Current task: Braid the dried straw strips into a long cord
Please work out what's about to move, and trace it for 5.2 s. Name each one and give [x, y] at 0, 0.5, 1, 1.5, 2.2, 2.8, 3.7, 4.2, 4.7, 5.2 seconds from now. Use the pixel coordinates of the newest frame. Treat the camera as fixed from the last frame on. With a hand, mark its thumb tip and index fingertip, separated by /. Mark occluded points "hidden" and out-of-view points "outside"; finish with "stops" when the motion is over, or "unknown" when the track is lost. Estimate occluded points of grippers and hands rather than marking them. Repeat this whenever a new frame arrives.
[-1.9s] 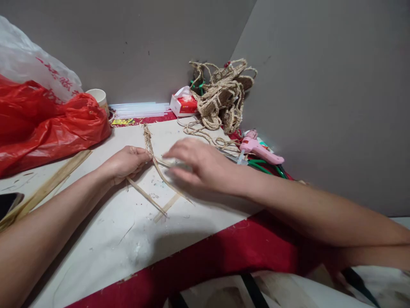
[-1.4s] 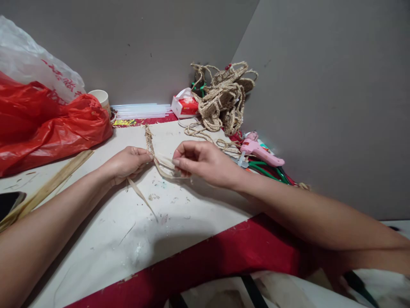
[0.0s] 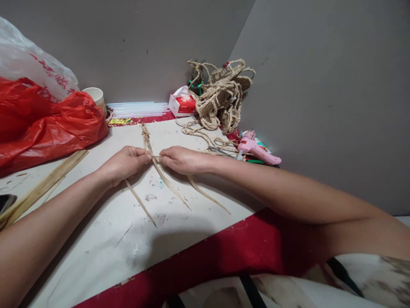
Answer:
left hand: [156, 158]/[151, 165] [155, 158]/[152, 166] [154, 158]/[155, 167] [158, 157]/[154, 167] [155, 159]/[150, 170] [153, 159]/[146, 164] [155, 159]/[152, 165] [154, 164]/[152, 170] [158, 170]/[163, 175] [146, 155]/[148, 156]
right hand: [161, 160]/[164, 168] [159, 163]/[165, 169] [158, 160]/[163, 166] [161, 159]/[166, 165] [162, 155]/[164, 161] [154, 162]/[154, 169] [159, 153]/[163, 161] [148, 158]/[160, 166] [152, 160]/[166, 163] [154, 162]/[154, 163]

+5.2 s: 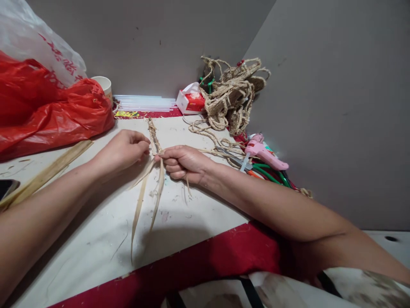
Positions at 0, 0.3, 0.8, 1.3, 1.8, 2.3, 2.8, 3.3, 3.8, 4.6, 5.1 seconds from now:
left hand: [152, 150]/[154, 151] [161, 156]/[158, 163] [161, 159]/[158, 164] [162, 157]/[161, 164] [164, 158]/[160, 164] [164, 156]/[160, 161] [165, 165]/[163, 171] [165, 165]/[166, 169] [162, 158]/[160, 165] stops
right hand: [160, 158]/[160, 158] [160, 157]/[161, 160] [163, 160]/[167, 168] [166, 157]/[169, 166] [161, 181]/[164, 186] [159, 149]/[166, 160] [160, 156]/[166, 163] [161, 160]/[170, 163] [161, 159]/[162, 163] [164, 159]/[169, 169] [243, 133]/[240, 136]

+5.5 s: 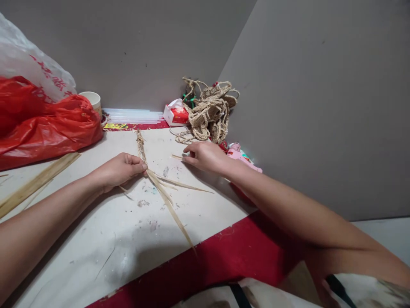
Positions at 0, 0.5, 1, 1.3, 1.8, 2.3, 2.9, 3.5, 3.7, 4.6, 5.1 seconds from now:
braided straw cord with loose ends: [145, 165] [144, 162] [143, 162] [143, 161] [146, 161] [147, 162] [148, 162] [149, 161] [147, 155] stops
long dried straw strip: [183, 157] [148, 226] [146, 219] [147, 216] [148, 216] [149, 215] [150, 216] [150, 215] [150, 213] [139, 226] [140, 222]
left hand: [150, 166]/[146, 175] [148, 166]/[146, 175] [149, 168]/[146, 173] [151, 167]/[149, 173] [154, 167]/[148, 173] [152, 167]/[148, 174] [153, 168]/[147, 175] [152, 165]/[144, 176] [152, 157]/[144, 170] [155, 162]/[151, 170] [152, 164]/[152, 171]
right hand: [187, 158]/[186, 157] [159, 167]/[164, 172] [144, 172]/[153, 174] [152, 163]/[152, 164] [152, 171]/[155, 172] [152, 170]/[156, 170] [153, 169]/[156, 169] [156, 162]/[161, 166] [153, 157]/[159, 160] [159, 185]/[155, 184] [146, 158]/[152, 171]

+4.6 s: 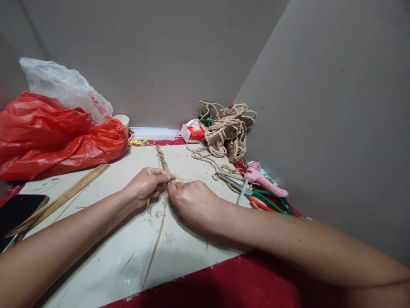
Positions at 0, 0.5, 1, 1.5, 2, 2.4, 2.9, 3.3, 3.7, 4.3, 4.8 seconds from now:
long dried straw strip: [160, 233] [161, 230] [158, 238] [160, 241] [160, 202] [123, 190] [145, 208] [143, 215] [140, 222] [136, 234] hidden
left hand: [175, 175]/[171, 183] [172, 177]/[172, 183] [169, 176]/[169, 185] [166, 199]/[160, 204] [152, 208]/[155, 213] [134, 165]/[128, 164] [168, 184]/[164, 182] [166, 182]/[166, 187] [170, 176]/[167, 186] [164, 177]/[163, 184] [169, 181]/[166, 165]
right hand: [178, 197]/[174, 196] [167, 171]/[171, 184] [167, 172]/[175, 179] [172, 171]/[185, 174] unknown

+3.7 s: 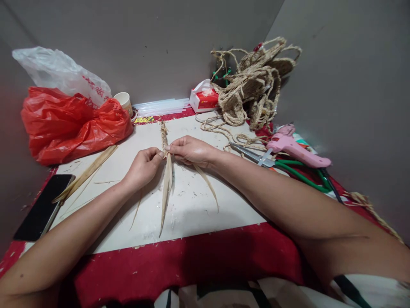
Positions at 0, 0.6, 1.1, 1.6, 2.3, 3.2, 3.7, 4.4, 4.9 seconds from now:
braided straw cord with loose ends: [167, 151] [166, 151] [166, 149] [168, 148] [167, 153] [166, 158] [167, 158] [167, 159] [163, 155]
long dried straw strip: [141, 195] [140, 204] hidden hidden hidden hidden hidden hidden hidden
left hand: [167, 153]/[165, 163] [161, 154]/[163, 161] [167, 158]/[165, 143] [176, 167]/[170, 139] [168, 158]/[168, 164] [170, 159]/[165, 164] [170, 161]/[168, 166] [171, 160]/[164, 167] [171, 159]/[162, 165]
right hand: [161, 149]/[174, 156] [162, 150]/[167, 157] [163, 150]/[172, 158] [167, 156]/[172, 155] [166, 158]/[169, 154] [171, 161]/[171, 163] [167, 164]/[171, 172] [166, 184]/[172, 188] [159, 157]/[171, 167]

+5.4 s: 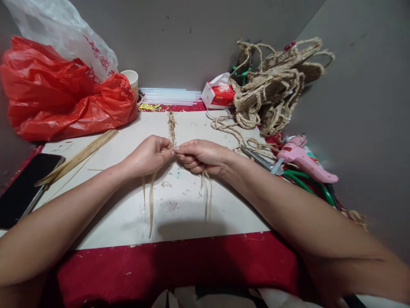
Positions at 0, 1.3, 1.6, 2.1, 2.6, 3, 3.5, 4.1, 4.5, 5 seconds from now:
left hand: [177, 155]/[174, 161] [176, 153]/[176, 163] [179, 155]/[175, 165] [177, 156]/[173, 165] [179, 155]/[175, 163] [179, 154]/[174, 162] [175, 160]/[169, 168] [171, 187]/[174, 182] [164, 148]/[157, 160] [130, 171]/[130, 170]
right hand: [172, 152]/[186, 157] [176, 159]/[178, 165] [178, 160]/[183, 168] [175, 163]/[178, 176] [174, 193]/[181, 199] [172, 146]/[181, 161] [173, 156]/[181, 163] [172, 160]/[178, 167] [175, 157]/[177, 163] [173, 156]/[175, 164]

